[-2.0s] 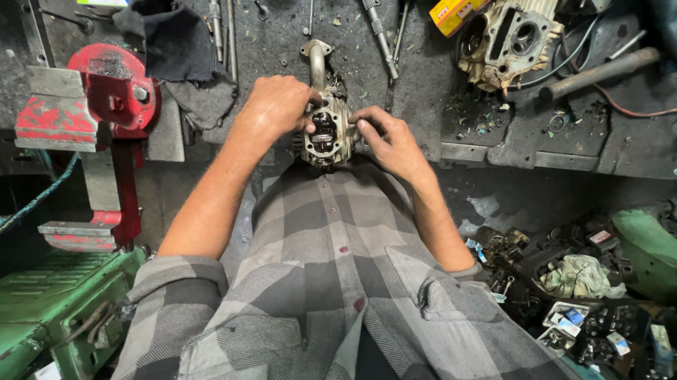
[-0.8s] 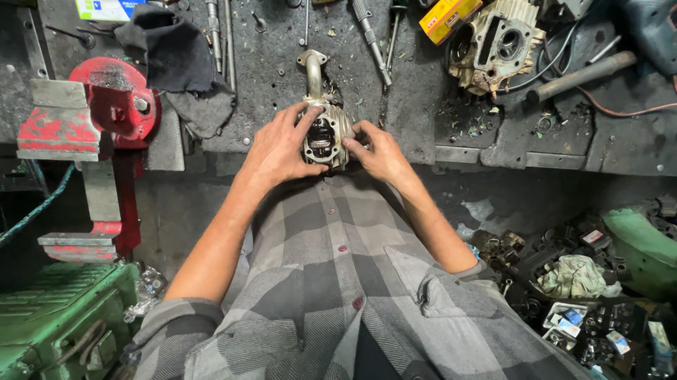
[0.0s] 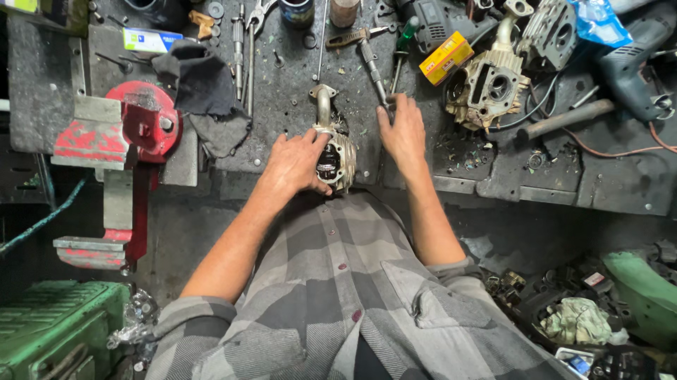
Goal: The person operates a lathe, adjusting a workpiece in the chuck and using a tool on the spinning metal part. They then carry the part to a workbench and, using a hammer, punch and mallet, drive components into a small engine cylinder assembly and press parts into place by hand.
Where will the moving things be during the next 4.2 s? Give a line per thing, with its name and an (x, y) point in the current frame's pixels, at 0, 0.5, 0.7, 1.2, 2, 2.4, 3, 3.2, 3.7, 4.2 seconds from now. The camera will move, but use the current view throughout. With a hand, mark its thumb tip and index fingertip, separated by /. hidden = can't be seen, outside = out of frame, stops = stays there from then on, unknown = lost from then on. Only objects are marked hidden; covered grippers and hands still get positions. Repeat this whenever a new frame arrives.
steel punch with knurled grip: (373, 72) (386, 69) (389, 80) (276, 134) (222, 143) (264, 109) (335, 86) (338, 86) (340, 83) (334, 72)
blue-headed hammer with wooden handle: (570, 118) (570, 118) (570, 118) (570, 118) (574, 156) (606, 195) (502, 144) (475, 148) (443, 143) (412, 102)
left hand: (326, 198)/(322, 139) (323, 197)/(321, 135) (326, 167)/(317, 117) (220, 97)/(257, 122) (164, 111)/(201, 129) (205, 73)/(247, 87) (330, 68)/(348, 78) (329, 68)/(348, 79) (343, 79)/(340, 99) (349, 88)/(335, 105)
right hand: (377, 106)/(389, 96) (375, 90)/(381, 89) (388, 93)/(379, 100) (543, 94)/(540, 89) (539, 148)/(558, 160) (597, 206)/(581, 187) (463, 162)/(476, 142) (438, 170)/(450, 151) (425, 169)/(423, 149) (401, 97)/(383, 91)

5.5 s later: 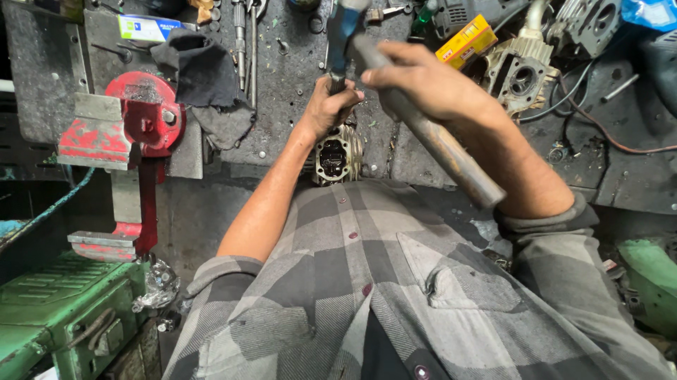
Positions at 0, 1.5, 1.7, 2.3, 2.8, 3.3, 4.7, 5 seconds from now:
steel punch with knurled grip: (337, 87) (329, 84) (332, 83) (272, 92) (316, 140) (316, 134) (313, 133) (293, 86)
blue-headed hammer with wooden handle: (402, 103) (403, 101) (412, 92) (414, 124) (427, 149) (437, 155) stops
left hand: (359, 93)/(345, 107) (350, 91)/(341, 101) (352, 90)/(343, 100) (295, 76)/(286, 99) (331, 152)/(327, 124) (327, 138)/(322, 121) (333, 141)/(322, 130) (293, 69)/(302, 68)
right hand: (370, 72)/(367, 71) (372, 79)/(362, 75) (380, 69)/(373, 64) (394, 114)/(398, 100) (417, 154)/(437, 132) (390, 137)/(391, 130) (354, 150)/(365, 148) (355, 149)/(366, 147)

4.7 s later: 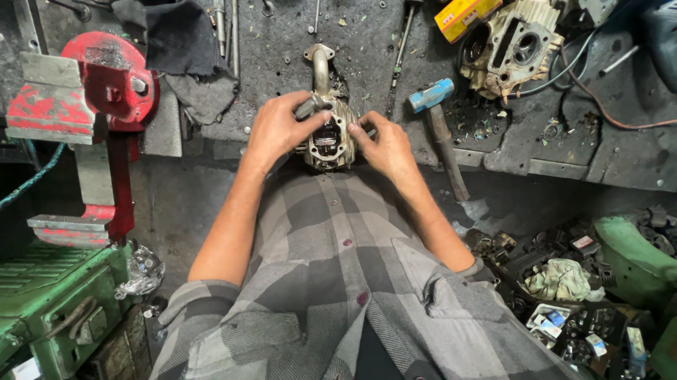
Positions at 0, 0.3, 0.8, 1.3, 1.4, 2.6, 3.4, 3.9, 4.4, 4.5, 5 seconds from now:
steel punch with knurled grip: (305, 109) (283, 51) (324, 57) (327, 63) (327, 62) stops
blue-headed hammer with wooden handle: (443, 134) (443, 134) (443, 134) (443, 134) (442, 129) (426, 64) (452, 67) (420, 68) (430, 42) (398, 74) outside
left hand: (327, 117)/(314, 106) (283, 29)/(293, 30) (326, 53)/(345, 35) (354, 56)/(338, 74) (353, 58)/(338, 77) (359, 61)/(344, 74) (356, 58)/(339, 77) (357, 62)/(350, 73) (355, 63)/(340, 77) (353, 66)/(344, 78) (352, 62)/(346, 71)
right hand: (349, 127)/(361, 126) (350, 127)/(362, 125) (345, 131)/(357, 130) (419, 121)/(453, 110) (421, 132)/(452, 118) (379, 19)/(384, 41) outside/(400, 4) (362, 28)/(368, 53) outside (360, 44)/(358, 53) outside

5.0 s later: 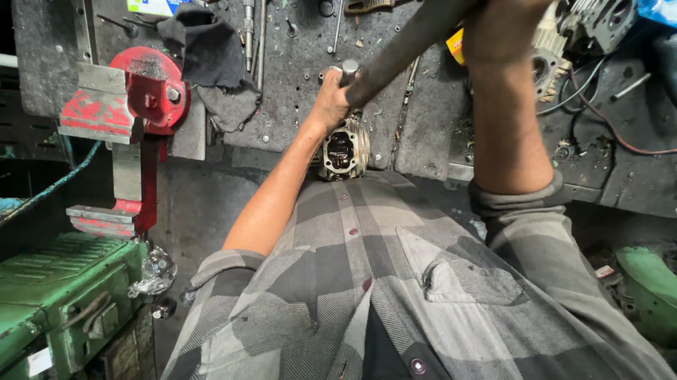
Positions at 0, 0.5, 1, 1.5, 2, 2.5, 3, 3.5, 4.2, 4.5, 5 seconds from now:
steel punch with knurled grip: (348, 78) (346, 83) (343, 84) (344, 83) (343, 92) (340, 92) stops
blue-headed hammer with wooden handle: (423, 30) (456, 102) (413, 117) (443, 74) (482, 83) (429, 110) (419, 108) (413, 19) (448, 32) (406, 115) (409, 46)
left hand: (367, 81)/(362, 90) (369, 88)/(355, 100) (363, 89)/(357, 98) (363, 89)/(359, 97) (362, 98)/(350, 109) (358, 95)/(350, 108) (353, 91)/(351, 102) (355, 96)/(346, 108) (351, 95)/(345, 108) (351, 95)/(348, 103) (354, 97)/(345, 102)
right hand: outside/(447, 4) (441, 20)/(428, 47) (367, 69)/(362, 79) (420, 21)/(416, 41) (450, 23)/(443, 53) (382, 62)/(388, 82) (374, 54)/(377, 72) outside outside/(427, 30) (365, 73)/(367, 96) (414, 21)/(402, 49)

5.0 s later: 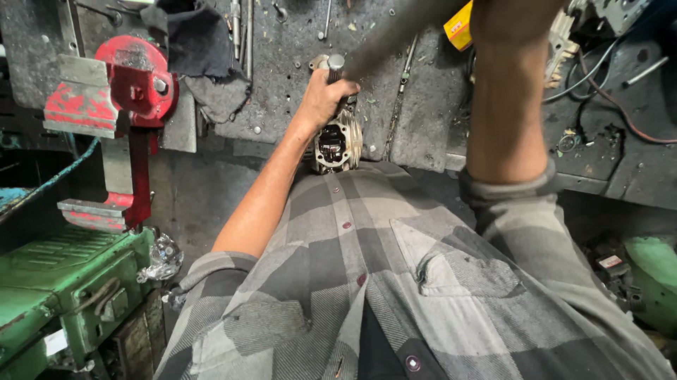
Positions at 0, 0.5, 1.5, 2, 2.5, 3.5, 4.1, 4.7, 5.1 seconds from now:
engine cylinder head with intake pipe: (336, 141) (336, 141) (336, 141) (336, 141) (336, 141) (329, 144) (325, 151) (344, 83) (335, 104)
steel punch with knurled grip: (335, 74) (334, 76) (332, 75) (333, 75) (257, 60) (249, 107) stops
blue-headed hammer with wooden handle: (407, 26) (442, 92) (415, 78) (423, 101) (429, 145) (379, 130) stops
left hand: (355, 83)/(346, 89) (354, 83)/(345, 96) (353, 82)/(347, 98) (357, 78)/(356, 89) (269, 64)/(261, 47) (320, 80)/(316, 83) (327, 81)/(318, 87) (322, 106)/(324, 74) (279, 137)/(309, 117)
right hand: outside/(401, 30) (418, 10)/(416, 41) (392, 15)/(392, 42) (390, 35)/(393, 47) (416, 143)/(434, 123) (349, 130)/(356, 112) (332, 151)/(353, 149) (367, 115)/(377, 103) (394, 110)/(395, 104)

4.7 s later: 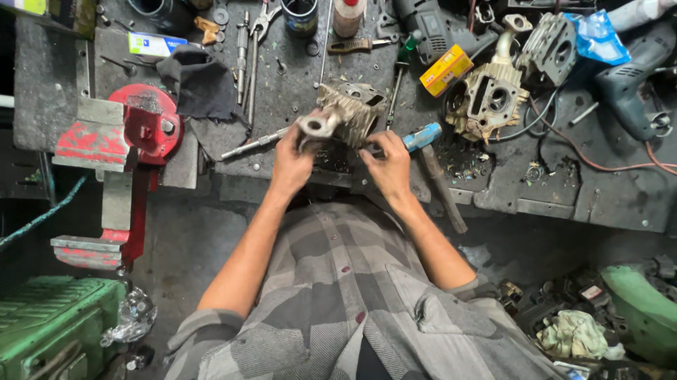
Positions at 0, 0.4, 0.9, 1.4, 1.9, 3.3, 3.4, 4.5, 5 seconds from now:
engine cylinder head with intake pipe: (347, 114) (346, 134) (328, 147) (327, 148) (332, 162) (319, 155) (321, 153) stops
small engine valve: (280, 64) (280, 64) (280, 64) (334, 67) (364, 142) hidden hidden hidden hidden
left hand: (319, 143)/(321, 114) (279, 170)/(305, 153) (306, 164)/(304, 152) (301, 161)/(311, 161) (316, 182)/(296, 161) (304, 183)/(299, 161) (305, 182)/(298, 166) (306, 182)/(300, 172) (305, 182)/(297, 174)
right hand: (359, 150)/(368, 139) (383, 145)/(384, 139) (263, 70)/(266, 37) (331, 67)/(337, 60) (358, 145)/(368, 131) (328, 165)/(324, 153) (329, 163)/(323, 150) (322, 164)/(320, 147) (322, 163)/(319, 152)

